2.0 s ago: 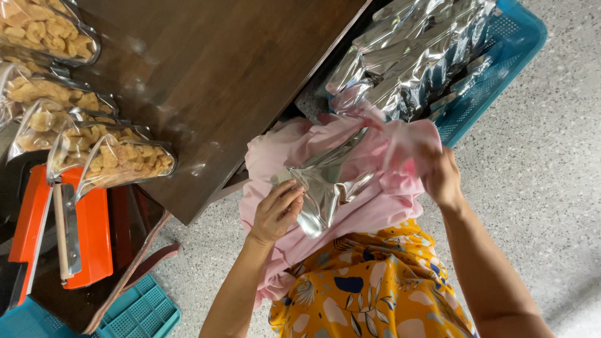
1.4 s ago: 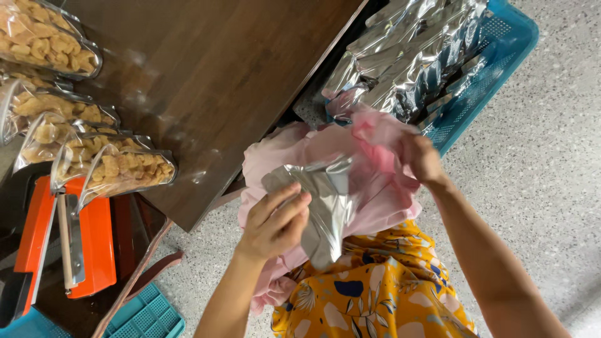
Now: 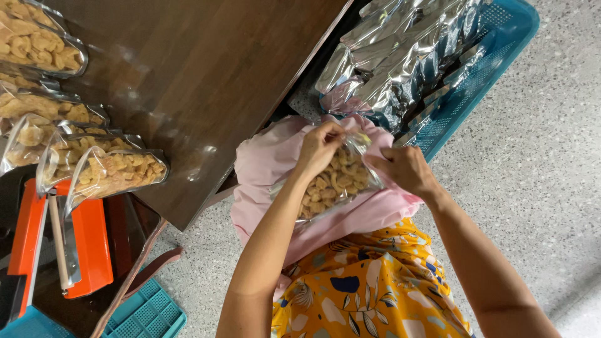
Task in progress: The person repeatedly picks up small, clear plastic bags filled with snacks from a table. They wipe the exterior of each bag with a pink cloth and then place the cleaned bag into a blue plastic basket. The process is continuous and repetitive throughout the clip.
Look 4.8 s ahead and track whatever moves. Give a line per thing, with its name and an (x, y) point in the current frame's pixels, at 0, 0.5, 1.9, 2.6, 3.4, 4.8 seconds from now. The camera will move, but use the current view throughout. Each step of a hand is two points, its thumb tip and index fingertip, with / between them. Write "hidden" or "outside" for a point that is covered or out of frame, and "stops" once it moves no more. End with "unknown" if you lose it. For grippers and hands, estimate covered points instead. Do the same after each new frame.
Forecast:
pink cloth: (333, 211) (331, 213) (330, 216) (335, 214) (322, 208) (315, 199)
clear and foil snack pouch: (331, 180) (329, 182) (333, 187) (326, 181) (248, 161) (48, 72)
left hand: (345, 138)/(345, 135) (341, 136)/(338, 132) (346, 140)/(351, 135) (350, 133)/(348, 132) (201, 146)/(208, 143) (40, 60)/(41, 49)
right hand: (372, 164)/(376, 170) (387, 185)/(389, 188) (357, 148)/(367, 143) (380, 180)/(381, 180) (389, 157)/(395, 159) (408, 54)/(410, 54)

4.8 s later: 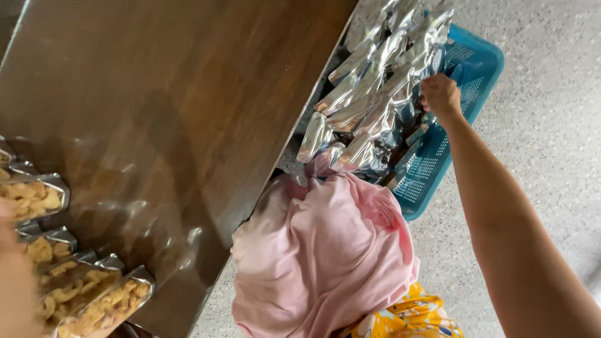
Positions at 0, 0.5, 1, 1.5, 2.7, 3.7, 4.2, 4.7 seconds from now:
pink cloth: (321, 252) (321, 252) (321, 252) (321, 252) (352, 237) (354, 230) (400, 214) (348, 219)
clear and foil snack pouch: (26, 199) (10, 193) stops
clear and foil snack pouch: hidden (391, 123) (431, 194) (349, 237) (334, 228) (327, 248) (366, 244) (341, 275)
left hand: (17, 214)/(15, 197) (329, 207)/(331, 198) (383, 256)/(359, 217) (323, 271)/(304, 250) (320, 263)/(323, 256) (321, 258)/(323, 251) (330, 280)/(321, 274) (323, 298)/(325, 293)
right hand: (421, 83)/(422, 82) (371, 150)/(371, 140) (431, 243)/(437, 238) (439, 207)/(421, 213) (357, 299)/(351, 273) (333, 249)/(336, 228) (536, 210)/(504, 189) (353, 254)/(360, 243)

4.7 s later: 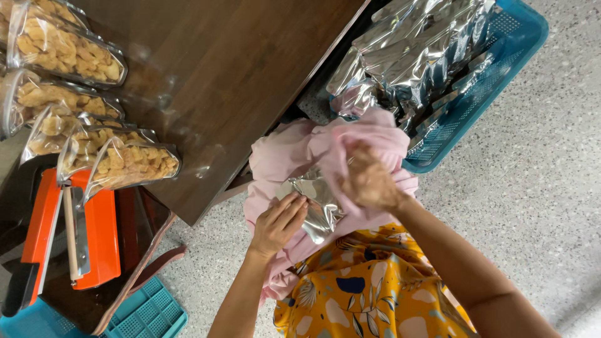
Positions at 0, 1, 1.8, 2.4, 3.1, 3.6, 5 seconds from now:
pink cloth: (338, 174) (349, 201) (366, 181) (338, 207) stops
clear and foil snack pouch: (321, 192) (340, 179) (323, 202) (335, 178) (334, 179) (336, 181) (341, 184)
left hand: (302, 211)/(304, 204) (311, 201)/(311, 200) (320, 209)/(320, 208) (348, 136)/(346, 127) (350, 135)/(351, 130) (349, 136)/(351, 132) (357, 136)/(361, 127)
right hand: (334, 175)/(341, 167) (411, 132)/(386, 137) (415, 136)/(392, 133) (382, 178)/(383, 176) (387, 187)/(384, 180) (378, 169)/(381, 174) (365, 147)/(372, 142)

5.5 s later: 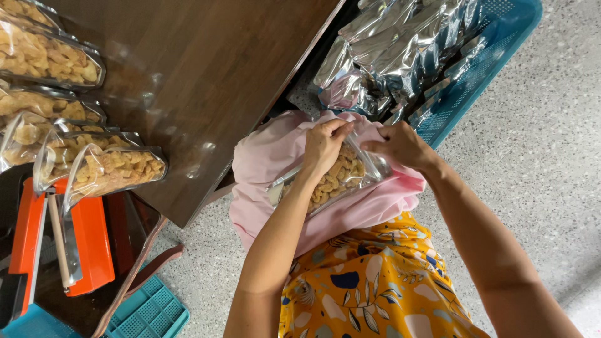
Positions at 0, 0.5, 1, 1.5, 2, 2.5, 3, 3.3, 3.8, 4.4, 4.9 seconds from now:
pink cloth: (333, 207) (324, 215) (319, 200) (320, 196) (328, 196) (328, 196) (328, 196) (328, 196) (338, 200) (344, 195) (339, 200)
clear and foil snack pouch: (333, 174) (324, 187) (197, 128) (72, 91) (61, 85) stops
clear and foil snack pouch: hidden hidden hidden hidden hidden (416, 73) (411, 114) (343, 148) (302, 164) (321, 164) (319, 167)
left hand: (352, 126)/(351, 124) (357, 153)/(360, 140) (146, 126)/(158, 117) (9, 94)/(15, 82) (13, 94)/(2, 100) (220, 102)/(213, 77) (394, 136)/(407, 91) (313, 145)/(319, 124) (250, 171)/(250, 170) (296, 186)/(299, 181) (294, 184)/(296, 182)
right hand: (366, 148)/(369, 148) (382, 186)/(390, 183) (394, 154)/(402, 162) (390, 150)/(392, 163) (391, 122)/(399, 105) (386, 99)/(393, 79) (445, 118)/(444, 112) (435, 100)/(437, 87) (410, 147)/(418, 148) (372, 218)/(369, 200) (381, 131)/(373, 135)

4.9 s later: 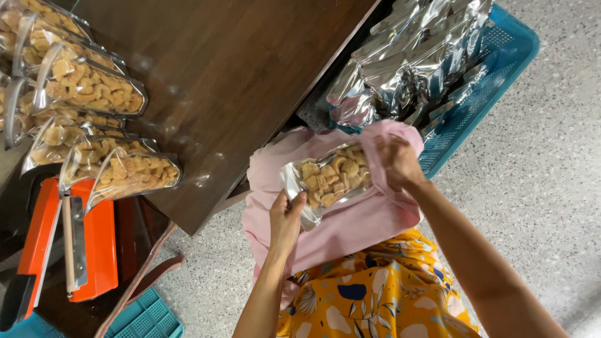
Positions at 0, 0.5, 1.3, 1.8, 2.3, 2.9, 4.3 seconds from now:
pink cloth: (347, 211) (348, 190) (401, 183) (343, 188) (349, 186) (346, 192) (349, 187)
clear and foil snack pouch: (329, 178) (322, 176) (340, 181) (316, 185) (319, 203) (314, 197) (341, 211)
left hand: (304, 194)/(306, 193) (306, 199)/(309, 196) (312, 204)/(308, 201) (305, 207)/(301, 207) (313, 214)/(304, 221) (298, 198)/(294, 204) (367, 182)/(376, 179)
right hand: (388, 147)/(380, 151) (340, 230)/(353, 220) (545, 157)/(504, 137) (338, 190)/(335, 186) (365, 242)/(372, 230) (355, 216)/(361, 213) (430, 190)/(415, 186)

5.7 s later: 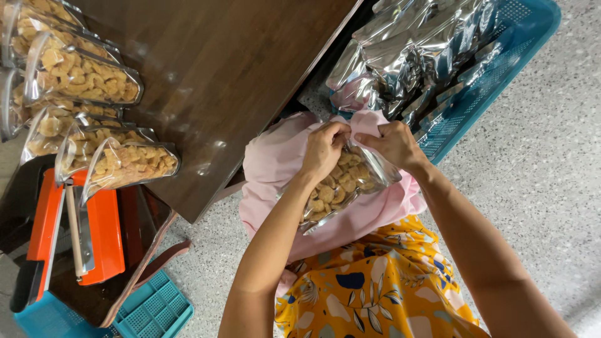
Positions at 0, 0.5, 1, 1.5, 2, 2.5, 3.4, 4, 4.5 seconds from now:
pink cloth: (338, 214) (365, 198) (350, 207) (336, 211) (336, 214) (340, 210) (322, 200) (332, 196) (332, 196)
clear and foil snack pouch: (340, 183) (341, 181) (340, 184) (339, 186) (342, 185) (336, 180) (143, 103) (120, 94) (106, 100)
left hand: (346, 135)/(349, 129) (369, 136)/(354, 124) (374, 139)/(353, 122) (356, 145)/(352, 128) (354, 134)/(355, 130) (358, 131)/(357, 128) (89, 101)/(92, 74) (78, 98)/(78, 87) (215, 156)/(218, 154)
right hand: (360, 138)/(364, 138) (446, 173)/(447, 165) (398, 166)/(400, 160) (366, 143)/(370, 134) (362, 141)/(359, 135) (391, 177)/(395, 177) (403, 157)/(402, 165) (419, 156)/(433, 164) (411, 69)/(418, 50)

